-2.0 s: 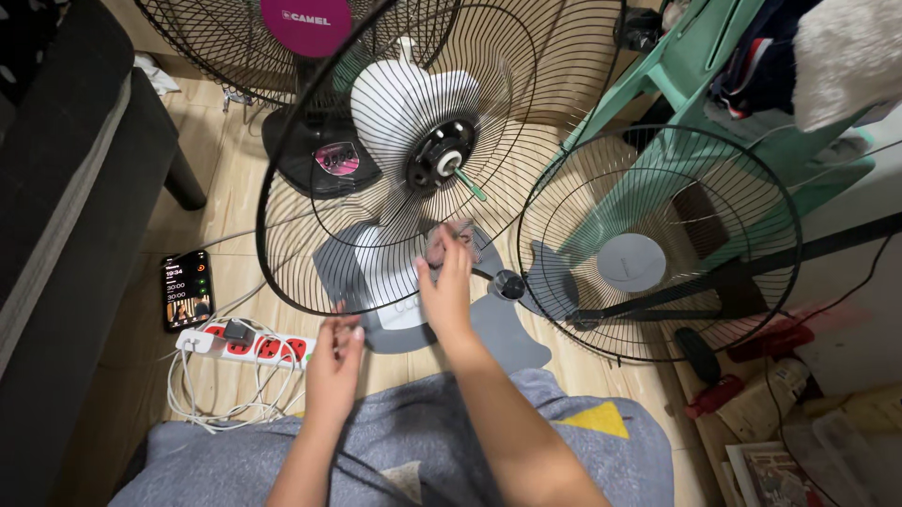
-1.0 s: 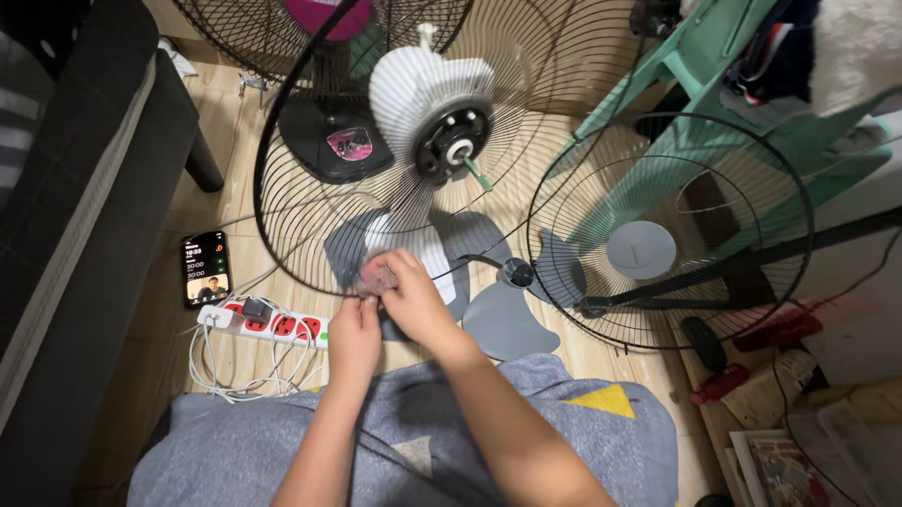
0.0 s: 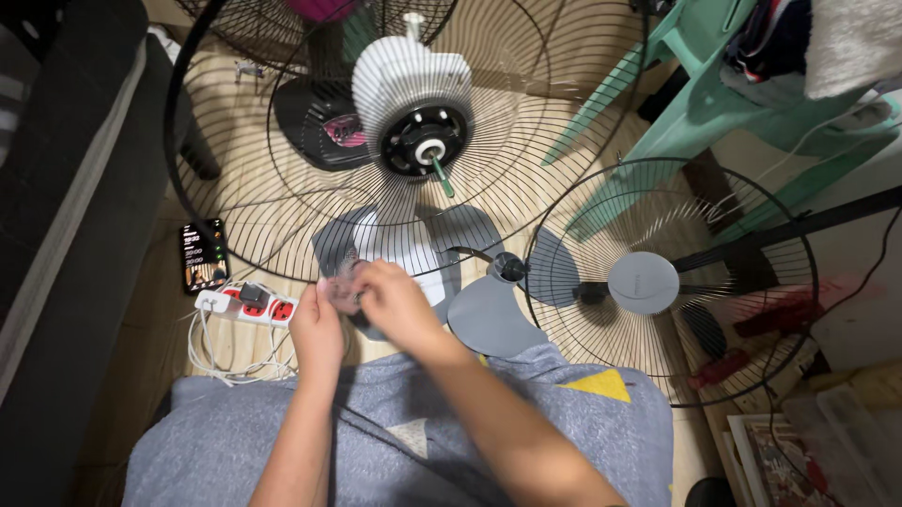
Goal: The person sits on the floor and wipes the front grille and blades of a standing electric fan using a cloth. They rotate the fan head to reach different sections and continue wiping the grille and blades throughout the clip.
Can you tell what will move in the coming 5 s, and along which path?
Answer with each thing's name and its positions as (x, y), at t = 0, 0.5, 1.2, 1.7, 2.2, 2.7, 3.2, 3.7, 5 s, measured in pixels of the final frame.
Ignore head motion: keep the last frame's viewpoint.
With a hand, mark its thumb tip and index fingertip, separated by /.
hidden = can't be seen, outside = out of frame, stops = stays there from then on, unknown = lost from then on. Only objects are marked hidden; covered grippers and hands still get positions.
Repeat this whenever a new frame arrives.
pink cleaning cloth: (347, 286) (352, 226) (397, 198) (390, 292) (417, 191) (423, 238) (430, 244) (449, 197) (461, 202)
left hand: (321, 285)/(334, 285) (335, 282)/(352, 285) (349, 281)/(357, 284) (347, 281)/(354, 283) (382, 276)/(395, 277) (386, 277)/(397, 276) (386, 273)/(402, 274) (404, 271)/(419, 273) (391, 271)/(410, 277)
right hand: (367, 292)/(357, 286) (359, 247)/(350, 232) (400, 219)/(397, 195) (402, 284)/(393, 283) (420, 204)/(432, 175) (405, 253)/(425, 233) (442, 234)/(449, 212) (435, 206)/(442, 201) (468, 211)/(468, 194)

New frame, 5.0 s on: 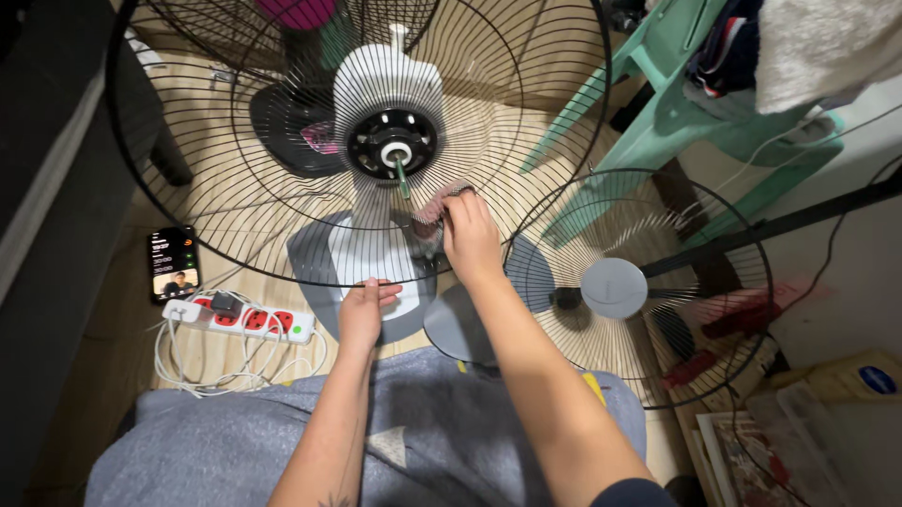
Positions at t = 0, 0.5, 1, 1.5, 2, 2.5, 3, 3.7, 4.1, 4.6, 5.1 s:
pink cleaning cloth: (440, 208) (493, 282) (439, 164) (450, 172) (498, 231) (440, 218) (431, 320) (426, 337) (433, 328) (484, 217) (525, 98)
left hand: (371, 278)/(390, 284) (373, 274)/(389, 276) (371, 280)/(389, 283) (373, 279)/(389, 280) (373, 278)/(389, 278) (372, 278)/(390, 279) (391, 288)/(389, 285) (418, 338)/(409, 311) (416, 310)/(412, 304) (378, 287)/(378, 299) (352, 278)/(356, 277)
right hand: (447, 217)/(447, 200) (483, 249)/(485, 242) (397, 201)/(425, 170) (453, 192)/(448, 176) (500, 245)/(501, 230) (453, 177)/(457, 175) (448, 316)/(448, 307) (437, 328)/(429, 315) (439, 338)/(435, 317) (494, 212)/(515, 189) (470, 138)/(503, 107)

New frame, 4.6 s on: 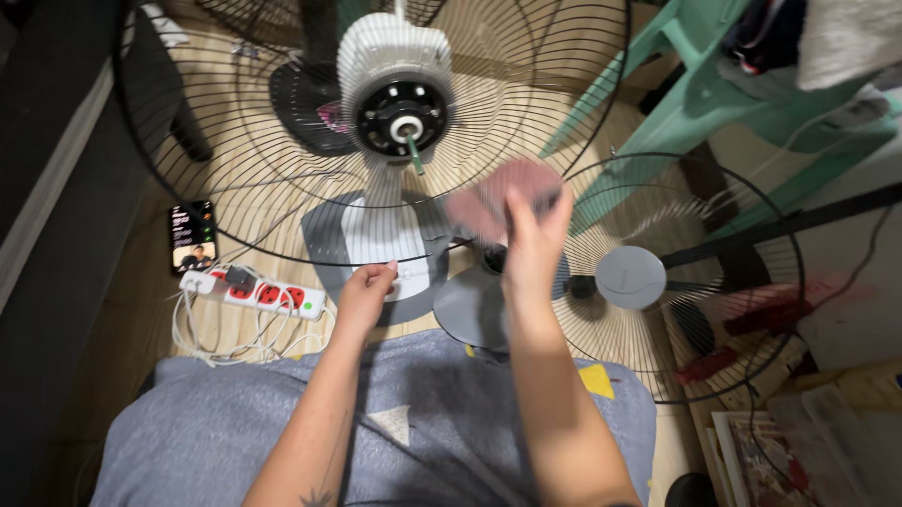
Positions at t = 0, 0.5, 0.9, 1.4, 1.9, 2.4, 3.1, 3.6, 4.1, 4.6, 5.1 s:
pink cleaning cloth: (503, 197) (554, 72) (593, 12) (533, 27) (465, 89) (605, 59) (488, 183) (464, 171) (459, 161) (445, 147) (450, 186)
left hand: (394, 266)/(394, 278) (369, 255)/(374, 255) (364, 257)/(374, 260) (371, 258)/(380, 265) (369, 257)/(378, 264) (369, 257)/(382, 262) (377, 260)/(393, 262) (377, 261)/(393, 263) (378, 260)/(394, 260) (375, 262)/(391, 265) (368, 258)/(384, 262)
right hand: (514, 193)/(537, 169) (493, 114)/(530, 80) (568, 74)/(587, 27) (530, 88)/(554, 27) (456, 137)/(462, 108) (569, 82)/(624, 55) (500, 207)/(493, 195) (477, 144)/(490, 143) (450, 177)/(466, 141) (445, 164)/(456, 132) (467, 162)/(473, 143)

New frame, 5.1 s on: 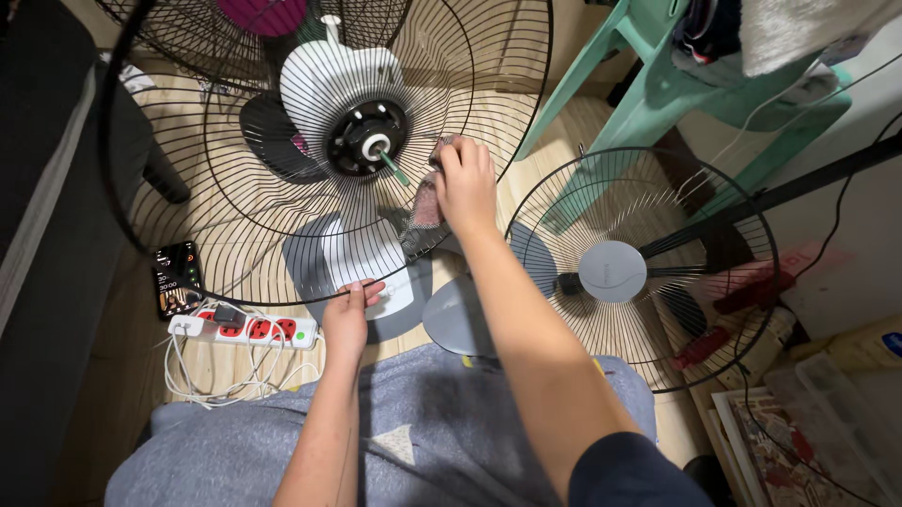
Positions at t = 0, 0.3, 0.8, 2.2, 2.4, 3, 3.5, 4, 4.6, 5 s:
pink cleaning cloth: (428, 201) (461, 228) (430, 221) (382, 257) (380, 285) (315, 249) (373, 316) (399, 207) (417, 285) (369, 200)
left hand: (356, 283)/(374, 284) (350, 281)/(369, 286) (361, 281)/(372, 280) (370, 289)/(380, 284) (352, 287)/(358, 285) (310, 285)/(319, 286) (320, 285)/(324, 286) (351, 281)/(361, 282) (359, 281)/(366, 279) (351, 279)/(369, 283)
right hand: (442, 176)/(445, 156) (477, 198)/(473, 185) (431, 230)/(423, 187) (380, 279)/(392, 237) (395, 284)/(394, 268) (315, 269)/(328, 242) (375, 303)/(371, 293) (405, 202)/(413, 208) (419, 289)/(431, 286) (382, 188)/(393, 189)

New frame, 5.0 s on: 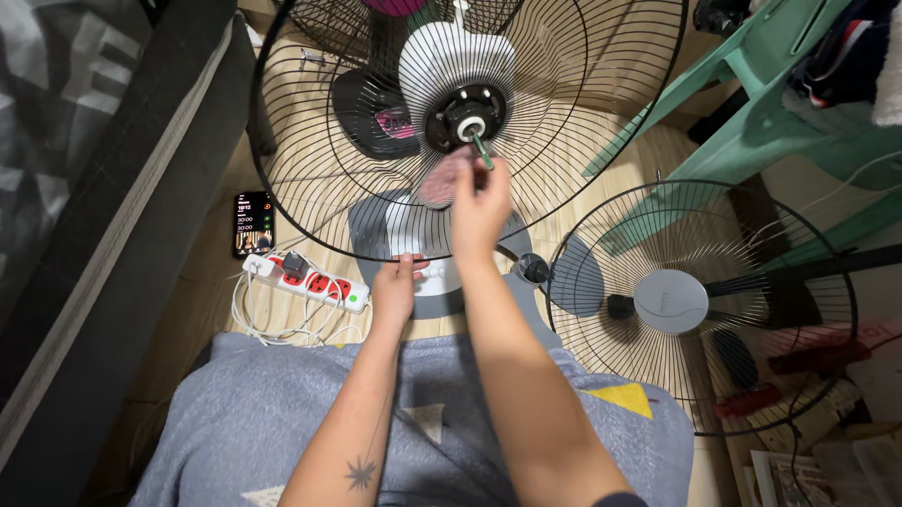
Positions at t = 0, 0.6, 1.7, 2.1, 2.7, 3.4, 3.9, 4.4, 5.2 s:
pink cleaning cloth: (448, 177) (435, 260) (461, 261) (440, 239) (423, 216) (450, 317) (441, 171) (436, 201) (448, 186)
left hand: (406, 252)/(420, 260) (405, 253)/(412, 269) (404, 252)/(419, 260) (373, 253)/(375, 258) (374, 257)/(378, 263) (376, 256)/(381, 260) (374, 260)/(376, 264) (380, 260)/(383, 265) (343, 251)/(333, 239)
right hand: (463, 168)/(473, 171) (445, 248)/(461, 249) (477, 237)/(480, 237) (462, 223)/(470, 217) (411, 217)/(419, 217) (451, 293)/(449, 278) (420, 193)/(439, 172) (435, 237)/(430, 206) (453, 214)/(464, 186)

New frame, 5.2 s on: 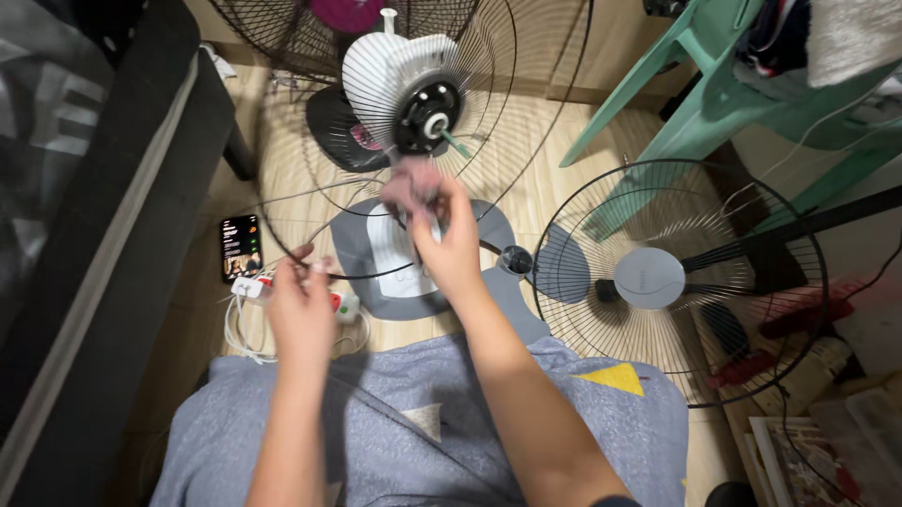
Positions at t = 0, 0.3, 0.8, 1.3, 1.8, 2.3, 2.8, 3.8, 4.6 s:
pink cleaning cloth: (413, 190) (403, 180) (377, 276) (385, 173) (338, 273) (411, 112) (357, 193) (351, 152) (384, 133)
left hand: (318, 262)/(309, 252) (352, 280)/(342, 270) (348, 279)/(340, 276) (364, 299)/(300, 252) (349, 307)/(285, 248) (367, 300)/(289, 245) (378, 303)/(298, 249) (358, 280)/(287, 240) (337, 285)/(288, 242)
right hand: (421, 217)/(428, 189) (387, 206)/(396, 183) (399, 296)/(385, 283) (368, 216)/(375, 178) (358, 293)/(341, 282) (386, 165)/(390, 121) (353, 234)/(341, 198) (337, 190)/(330, 151) (383, 148)/(420, 91)

